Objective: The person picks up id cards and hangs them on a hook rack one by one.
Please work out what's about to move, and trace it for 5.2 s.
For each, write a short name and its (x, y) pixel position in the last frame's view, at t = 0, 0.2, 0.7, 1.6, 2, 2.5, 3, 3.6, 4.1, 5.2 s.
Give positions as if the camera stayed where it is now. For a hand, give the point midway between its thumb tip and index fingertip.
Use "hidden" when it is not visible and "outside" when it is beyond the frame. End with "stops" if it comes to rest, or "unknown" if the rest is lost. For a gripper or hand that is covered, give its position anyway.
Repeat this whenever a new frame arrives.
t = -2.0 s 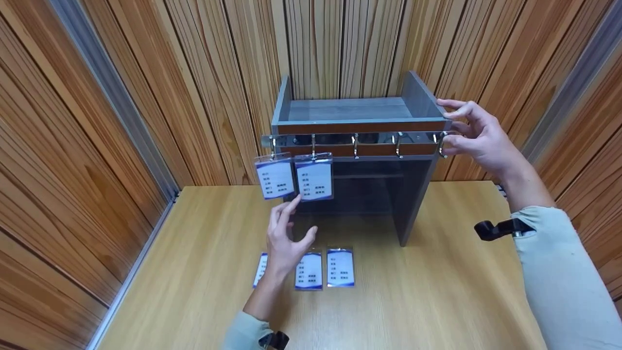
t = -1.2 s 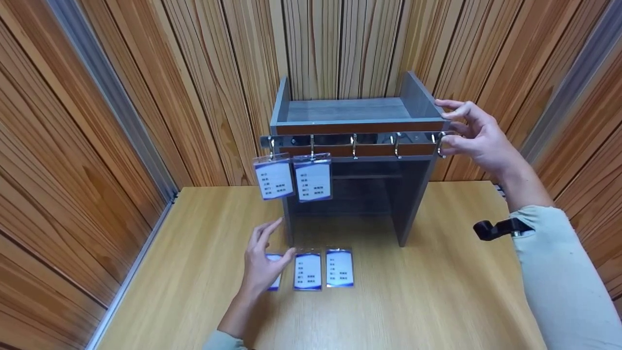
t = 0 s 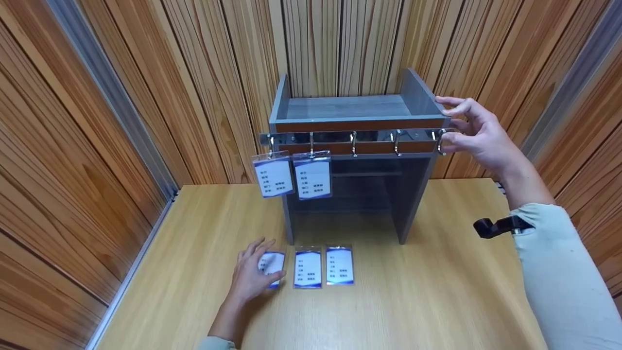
white and blue ID card: (269, 268) (269, 268) (269, 268) (269, 266) (269, 264) (270, 261) (270, 260) (269, 259) (270, 258) (281, 254)

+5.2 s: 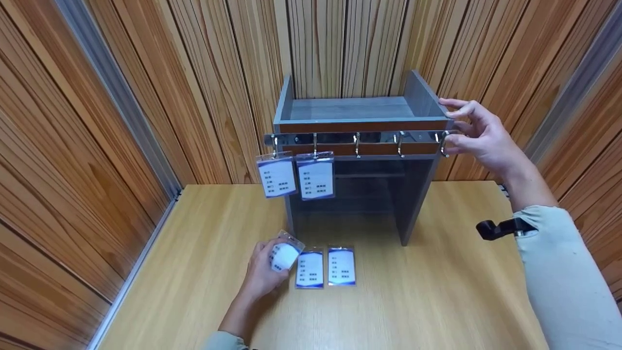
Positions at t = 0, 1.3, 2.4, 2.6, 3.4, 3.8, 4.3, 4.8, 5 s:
white and blue ID card: (284, 254) (300, 249) (324, 238) (327, 238) (340, 232) (346, 229) (347, 224) (351, 215) (353, 210)
left hand: (293, 255) (308, 250) (332, 238) (335, 237) (346, 228) (347, 225) (347, 218) (351, 210) (353, 205)

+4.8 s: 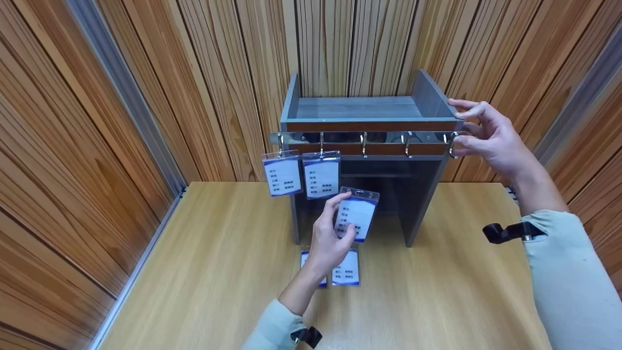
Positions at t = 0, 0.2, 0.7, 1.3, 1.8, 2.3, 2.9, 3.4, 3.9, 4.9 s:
white and blue ID card: (357, 215) (358, 210) (362, 199) (364, 186) (364, 183) (363, 183) (363, 182) (363, 180) stops
left hand: (356, 210) (359, 205) (362, 193) (366, 179) (367, 174) (366, 172) (365, 171) (366, 175) (364, 193) (361, 202)

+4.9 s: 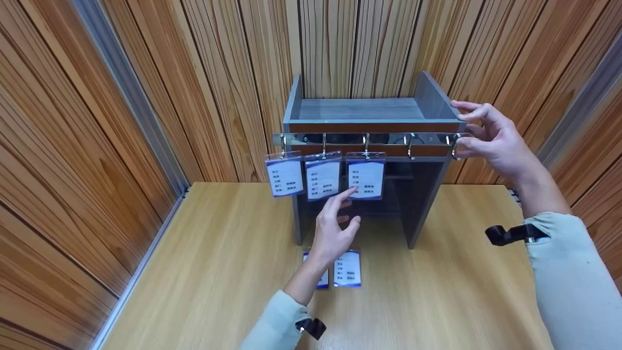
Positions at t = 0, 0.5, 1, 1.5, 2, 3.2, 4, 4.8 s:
left hand: (363, 203) (359, 215) (354, 227) (347, 236) (338, 244) (329, 261) stops

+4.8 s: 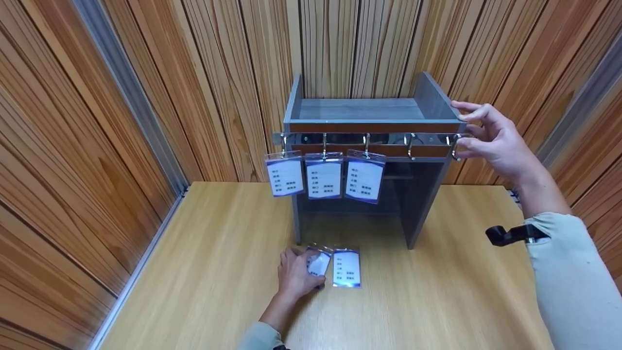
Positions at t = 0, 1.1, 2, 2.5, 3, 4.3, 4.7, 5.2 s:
white and blue ID card: (317, 264) (314, 258) (320, 252) (324, 253) (333, 250) (362, 238) (374, 232) (387, 224)
left hand: (327, 266) (320, 256) (325, 251) (328, 248) (336, 243) (361, 231) (372, 226) (385, 217)

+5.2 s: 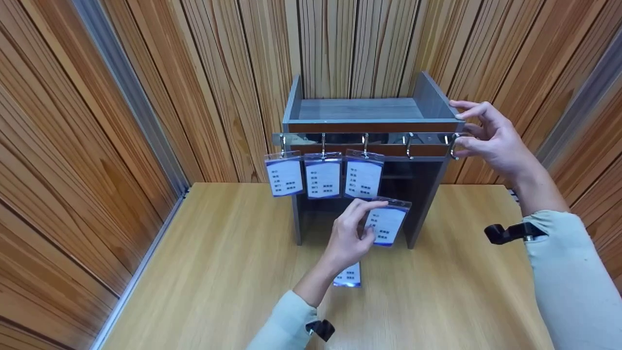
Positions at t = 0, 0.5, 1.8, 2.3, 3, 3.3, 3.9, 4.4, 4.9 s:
white and blue ID card: (386, 223) (396, 208) (412, 185) (410, 184) (408, 184) (409, 185) (404, 182) stops
left hand: (384, 216) (394, 202) (412, 175) (408, 174) (406, 174) (407, 174) (403, 172) (399, 181) (394, 194)

